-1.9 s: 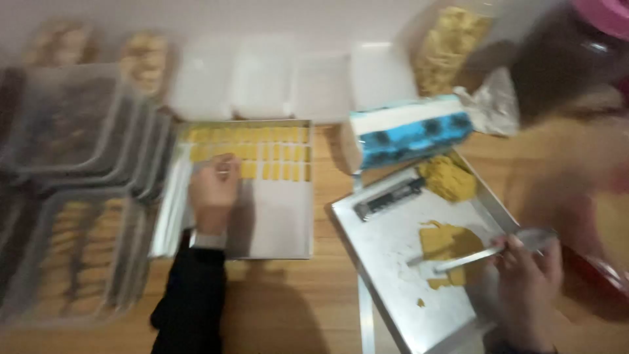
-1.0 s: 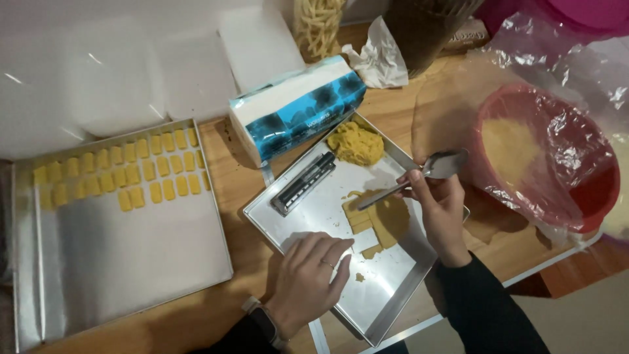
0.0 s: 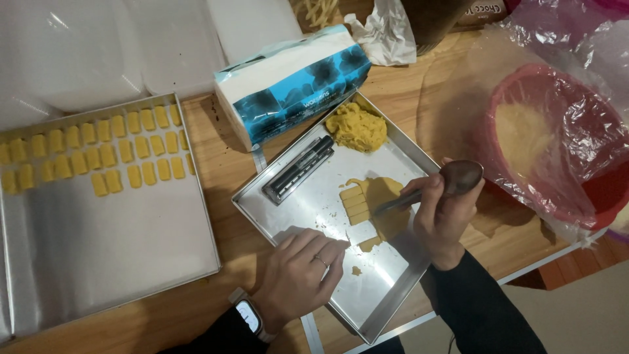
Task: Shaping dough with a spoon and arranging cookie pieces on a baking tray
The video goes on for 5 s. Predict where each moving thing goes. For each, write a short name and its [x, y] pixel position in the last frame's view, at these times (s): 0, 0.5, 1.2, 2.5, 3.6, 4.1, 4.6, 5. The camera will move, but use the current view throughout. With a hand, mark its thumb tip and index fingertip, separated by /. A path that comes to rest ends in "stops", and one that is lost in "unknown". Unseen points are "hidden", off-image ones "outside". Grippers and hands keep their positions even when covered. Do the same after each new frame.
metal spoon: [425, 194] [421, 196] [419, 199] [410, 201] [418, 185] stops
right hand: [435, 176]/[443, 166] [432, 178]/[444, 167] [431, 182]/[439, 171] [419, 190]/[434, 183] [428, 168]/[437, 170] [429, 166]/[437, 167] [427, 167]/[438, 162] [425, 167]/[449, 150]

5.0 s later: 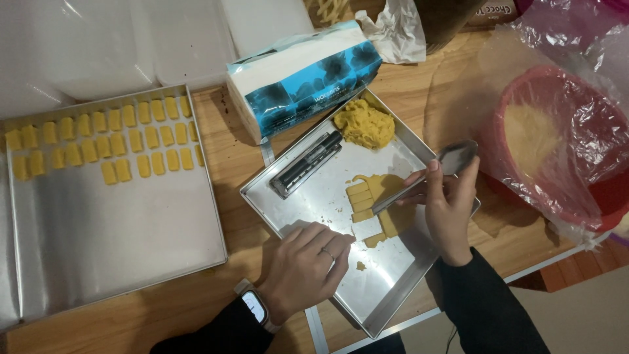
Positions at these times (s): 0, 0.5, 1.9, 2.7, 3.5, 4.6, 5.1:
metal spoon: [424, 179] [422, 180] [418, 182] [414, 184] [406, 184] [389, 197] [387, 202]
small rectangular yellow dough piece: [363, 215] [363, 215] [361, 216] [359, 218] [355, 220] [339, 240] [334, 238]
left hand: [349, 246]/[354, 240] [349, 247]/[353, 241] [349, 246]/[354, 241] [349, 245]/[352, 242] [346, 244]/[357, 232] [355, 248]/[339, 211] [345, 244]/[334, 214]
right hand: [433, 164]/[457, 148] [432, 163]/[446, 158] [424, 168]/[439, 164] [419, 169]/[430, 163] [412, 174]/[420, 160] [401, 183]/[404, 182] [399, 191]/[404, 177]

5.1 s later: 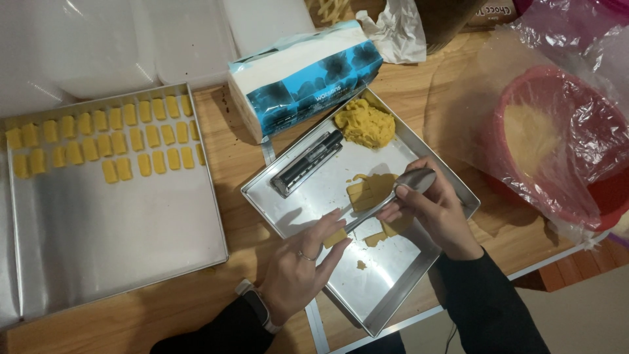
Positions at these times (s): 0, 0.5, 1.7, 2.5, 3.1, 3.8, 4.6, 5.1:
metal spoon: [387, 201] [393, 194] [387, 202] [388, 202] [384, 204] [397, 194] stops
small rectangular yellow dough piece: [335, 237] [344, 228] [341, 240] hidden hidden [356, 245] [353, 239] [354, 240]
left hand: [346, 243]/[335, 212] [345, 239]/[337, 214] [352, 243]/[350, 228] [352, 243]/[355, 231] [353, 245]/[355, 240] [364, 258]/[361, 234] [359, 253]/[354, 227] [360, 254]/[353, 233]

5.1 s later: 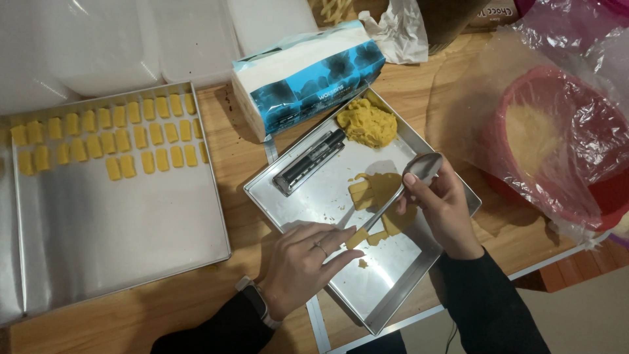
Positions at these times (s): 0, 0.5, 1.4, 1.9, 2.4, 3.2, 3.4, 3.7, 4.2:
small rectangular yellow dough piece: [356, 238] [359, 236] [362, 243] [364, 246] [369, 245] [362, 241] [360, 234] [360, 232] [353, 234]
left hand: [362, 252]/[355, 231] [362, 250]/[358, 227] [363, 256]/[360, 239] [363, 258]/[359, 252] [366, 259]/[360, 252] [364, 256]/[357, 239] [356, 248]/[356, 225] [358, 248]/[353, 217] [359, 250]/[353, 215]

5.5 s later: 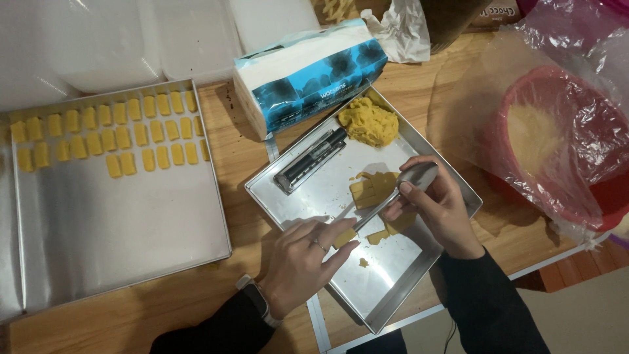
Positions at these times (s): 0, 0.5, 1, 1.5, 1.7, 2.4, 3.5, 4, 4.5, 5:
metal spoon: [393, 196] [393, 196] [392, 196] [392, 196] [392, 196] [390, 198] [398, 192] [412, 182] [419, 178] [421, 176]
small rectangular yellow dough piece: [344, 237] hidden hidden hidden hidden [340, 238] [343, 233] [345, 233] [345, 233] [336, 226]
left hand: [357, 241]/[354, 219] [357, 248]/[364, 226] [353, 243]/[363, 235] [353, 247]/[364, 240] [353, 246]/[370, 234] [353, 243]/[350, 211] [351, 239]/[350, 218] [352, 239]/[352, 219] [351, 239]/[354, 221] [343, 233]/[346, 212]
right hand: [402, 186]/[403, 168] [402, 187]/[402, 168] [401, 185]/[401, 168] [400, 185]/[400, 169] [400, 185]/[399, 170] [401, 188]/[400, 172] [408, 182]/[409, 167] [427, 166]/[432, 165] [434, 164]/[443, 167] [436, 164]/[446, 165]

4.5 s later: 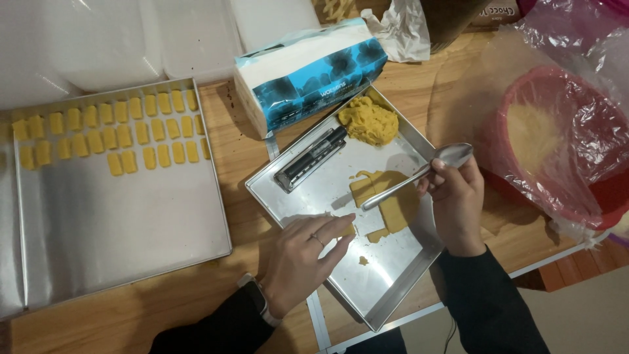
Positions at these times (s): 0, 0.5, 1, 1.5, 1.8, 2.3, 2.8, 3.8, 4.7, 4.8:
small rectangular yellow dough piece: [345, 231] [336, 223] [158, 143] [133, 153] [121, 158] [104, 165] [104, 165] [104, 165] hidden hidden
left hand: [351, 236]/[354, 219] [343, 231]/[346, 210] [167, 146]/[156, 132] [87, 160]/[75, 161] [92, 158]/[87, 169] [77, 152]/[88, 163] [90, 165]/[91, 157] [88, 163]/[92, 152] [103, 164]/[86, 147] [100, 162]/[71, 142]

